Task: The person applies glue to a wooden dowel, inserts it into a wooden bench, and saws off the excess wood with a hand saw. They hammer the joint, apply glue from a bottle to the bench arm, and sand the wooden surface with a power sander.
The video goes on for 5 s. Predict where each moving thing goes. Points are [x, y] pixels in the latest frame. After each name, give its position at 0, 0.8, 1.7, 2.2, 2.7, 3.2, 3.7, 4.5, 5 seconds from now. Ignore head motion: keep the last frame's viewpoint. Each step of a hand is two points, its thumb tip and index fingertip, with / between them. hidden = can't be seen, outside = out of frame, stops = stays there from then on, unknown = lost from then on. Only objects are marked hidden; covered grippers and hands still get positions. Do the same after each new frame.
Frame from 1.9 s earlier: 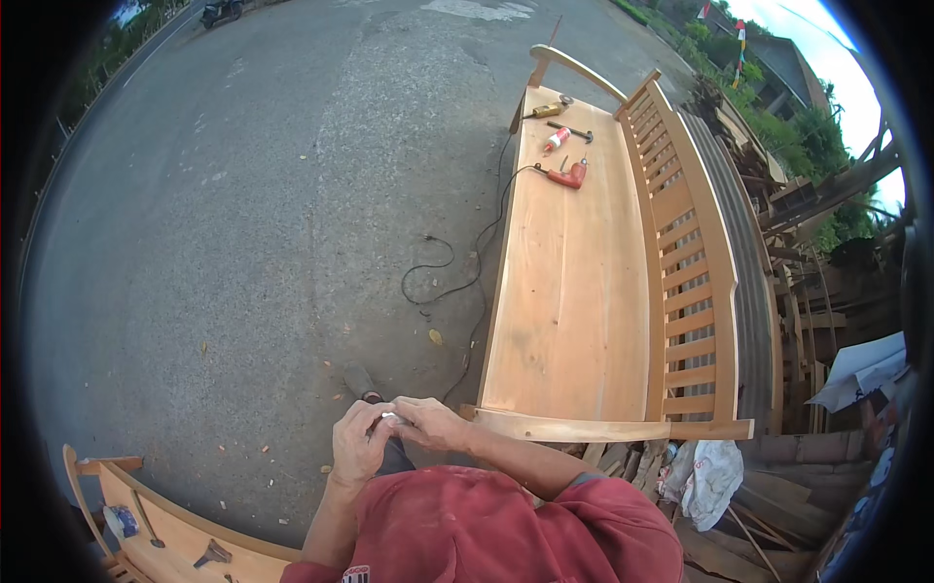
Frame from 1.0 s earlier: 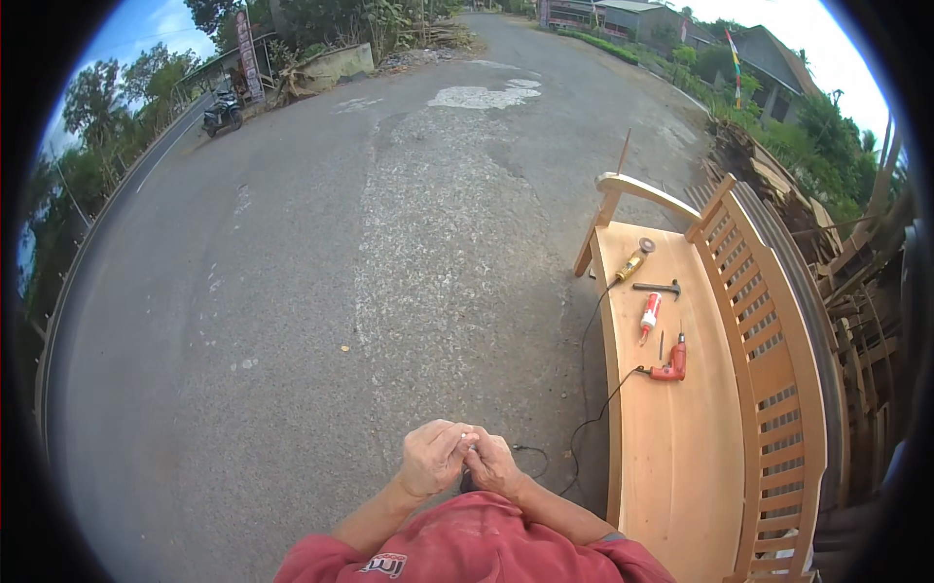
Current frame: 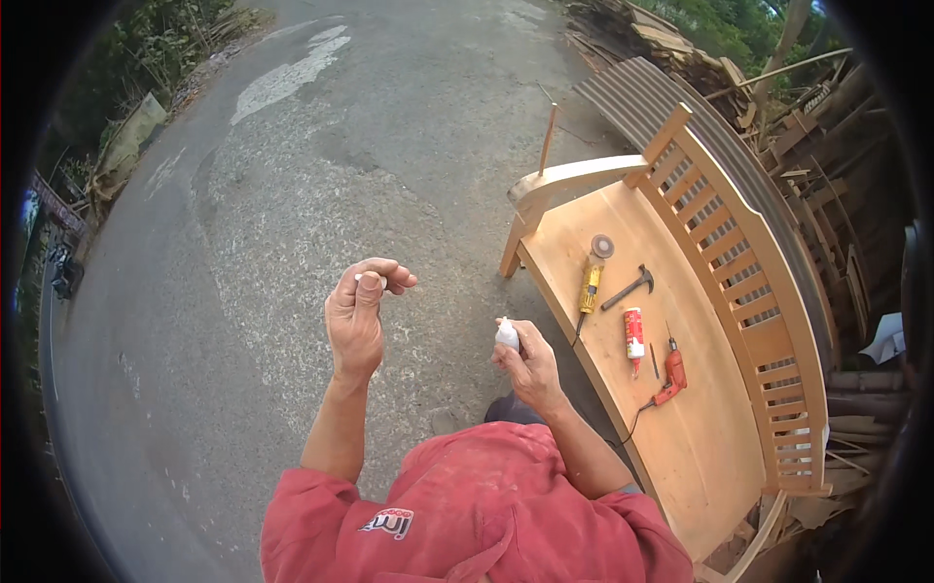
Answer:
small white glue bottle: [506, 335] [579, 147] [577, 143] [576, 143] [578, 140] [581, 138] [589, 148] [579, 54] [590, 23]
tiny white bottle cap: [368, 278] hidden hidden hidden hidden hidden [524, 143] [543, 107] hidden
left hand: [376, 277]/[398, 268] [543, 150]/[546, 136] [557, 155]/[559, 151] [558, 152]/[557, 152] [557, 152]/[557, 151] [557, 155]/[560, 149] [532, 154]/[534, 140] [539, 103]/[546, 100] [554, 89]/[561, 90]
right hand: [502, 346]/[502, 325] [560, 198]/[564, 195] [556, 197]/[560, 198] [556, 196]/[559, 200] [562, 192]/[565, 193] [564, 193]/[566, 193] [567, 206]/[570, 207] [547, 141]/[554, 132] [559, 118]/[559, 117]

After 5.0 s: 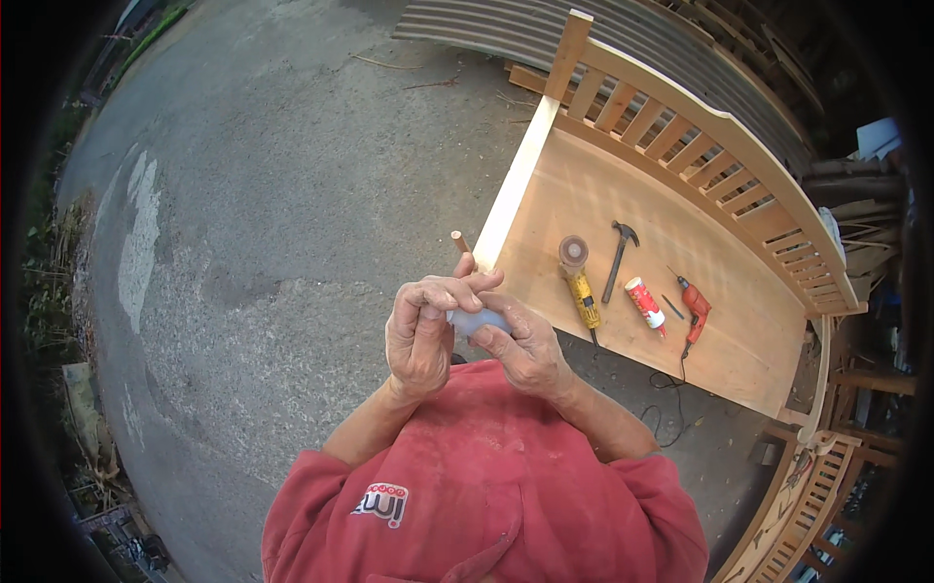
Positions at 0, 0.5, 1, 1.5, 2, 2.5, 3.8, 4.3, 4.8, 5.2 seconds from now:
small white glue bottle: [477, 322] [489, 319] [607, 288] [681, 275] [672, 246] stops
left hand: [442, 305]/[458, 307] [453, 310]/[472, 301] [572, 287]/[583, 283] [692, 277]/[673, 245] [568, 369]/[556, 345] [554, 392]/[540, 380] [616, 432]/[613, 428] [676, 496]/[674, 488] [742, 519]/[741, 513] [723, 518]/[722, 513]
right hand: [483, 331]/[472, 304] [467, 322]/[450, 288] [567, 303]/[563, 279] [660, 284]/[660, 267] [659, 245]/[664, 243] [657, 253]/[674, 252] [581, 539]/[580, 537] [615, 556]/[611, 555] [686, 563]/[683, 561] [749, 546]/[743, 547]

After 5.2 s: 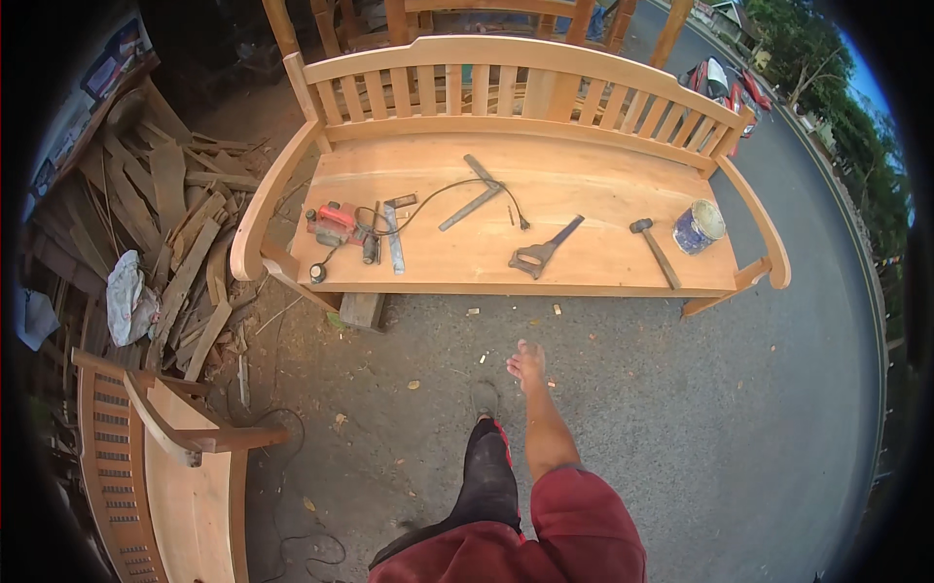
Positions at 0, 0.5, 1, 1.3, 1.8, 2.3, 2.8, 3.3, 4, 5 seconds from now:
hand saw with wooden handle: [543, 251] [540, 259] [480, 363] [357, 574] outside hidden hidden hidden hidden hidden
left hand: outside/[350, 577] [436, 580]/[428, 582] outside outside outside unknown
right hand: [522, 340]/[532, 342] [544, 257]/[543, 266] [491, 338]/[488, 337] [364, 553]/[367, 556] outside unknown

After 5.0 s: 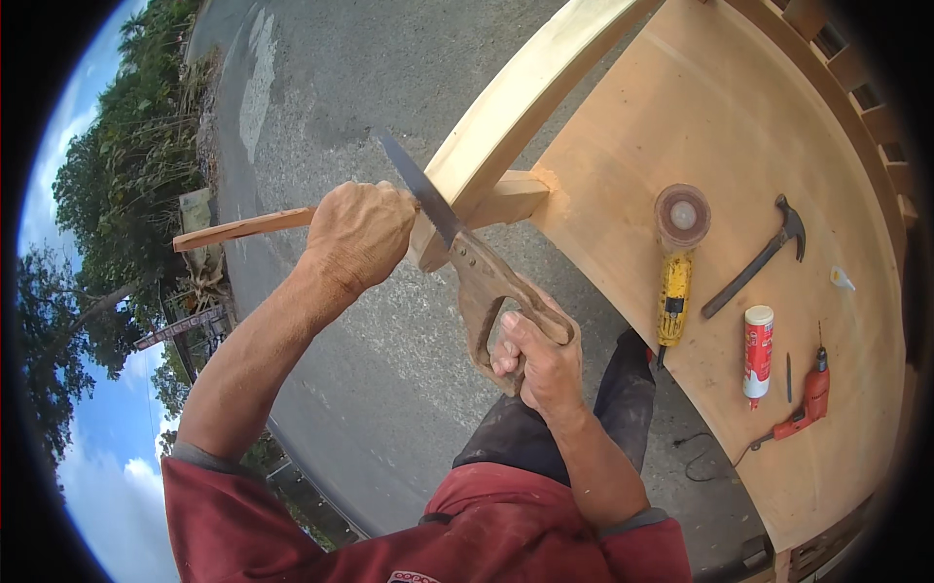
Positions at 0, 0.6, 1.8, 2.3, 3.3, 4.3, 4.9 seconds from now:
long wooden dowel: [289, 219] [287, 217] [283, 213] [279, 214] [279, 211] [256, 245] [583, 306]
hand saw with wooden handle: [470, 262] [473, 261] [473, 264] [473, 269] [484, 309] [457, 295] [747, 205]
left hand: [389, 218]/[382, 224] [381, 216]/[382, 217] [384, 212]/[382, 211] [384, 207]/[380, 209] [380, 202]/[379, 204] [371, 192]/[350, 204] [602, 244]/[590, 243]
right hand: [512, 323]/[509, 286] [512, 332]/[513, 293] [503, 326]/[501, 287] [509, 343]/[506, 299] [517, 361]/[514, 315] [474, 356]/[478, 310] [707, 273]/[746, 237]

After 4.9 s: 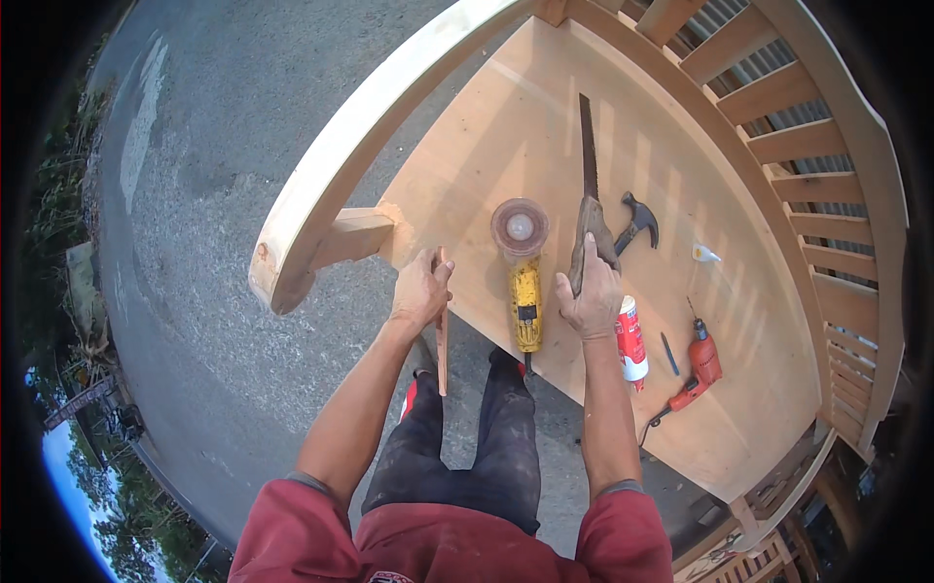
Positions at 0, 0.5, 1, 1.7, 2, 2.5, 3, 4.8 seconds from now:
long wooden dowel: [442, 326] [489, 267] stops
dark claw hammer: [630, 230] [630, 230] [617, 262] [235, 284] [219, 259] [223, 279] [581, 214] hidden
yellow power sander: [522, 277] [522, 277] [522, 277] [522, 277] [522, 277] [522, 277] [522, 277] [542, 250]
left hand: [451, 266]/[441, 267] [442, 236]/[431, 222] [250, 219]/[269, 224] [263, 259]/[289, 249] [261, 260]/[283, 252] [260, 261]/[280, 252] [274, 241]/[292, 242] [445, 414]/[512, 408]
right hand: [559, 276]/[594, 237] [660, 336]/[677, 325] [632, 228]/[642, 237] [325, 281]/[284, 239] [294, 268]/[264, 224] [291, 280]/[266, 234] [597, 238]/[614, 202] [256, 448]/[299, 275]

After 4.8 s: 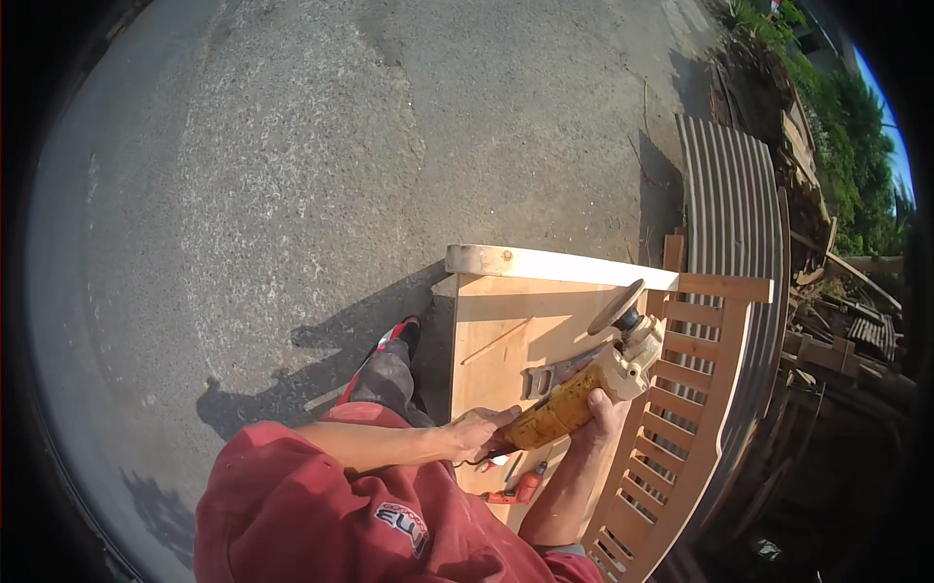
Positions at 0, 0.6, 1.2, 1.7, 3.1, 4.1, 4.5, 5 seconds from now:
yellow power sander: [587, 385] [560, 345] [544, 317] [543, 319] [576, 324] [567, 324] [575, 323] [560, 315]
left hand: [517, 409]/[527, 426] [511, 381]/[516, 394] [537, 315]/[547, 325] [540, 313]/[544, 320] [567, 315]/[566, 317] [556, 317]/[556, 320] [564, 312]/[563, 315] [557, 304]/[557, 308]
right hand: [600, 399]/[601, 358] [539, 340]/[579, 320] [518, 320]/[563, 289] [516, 319]/[563, 290] [538, 322]/[590, 299] [526, 319]/[578, 296] [536, 322]/[586, 300] [528, 310]/[578, 288]

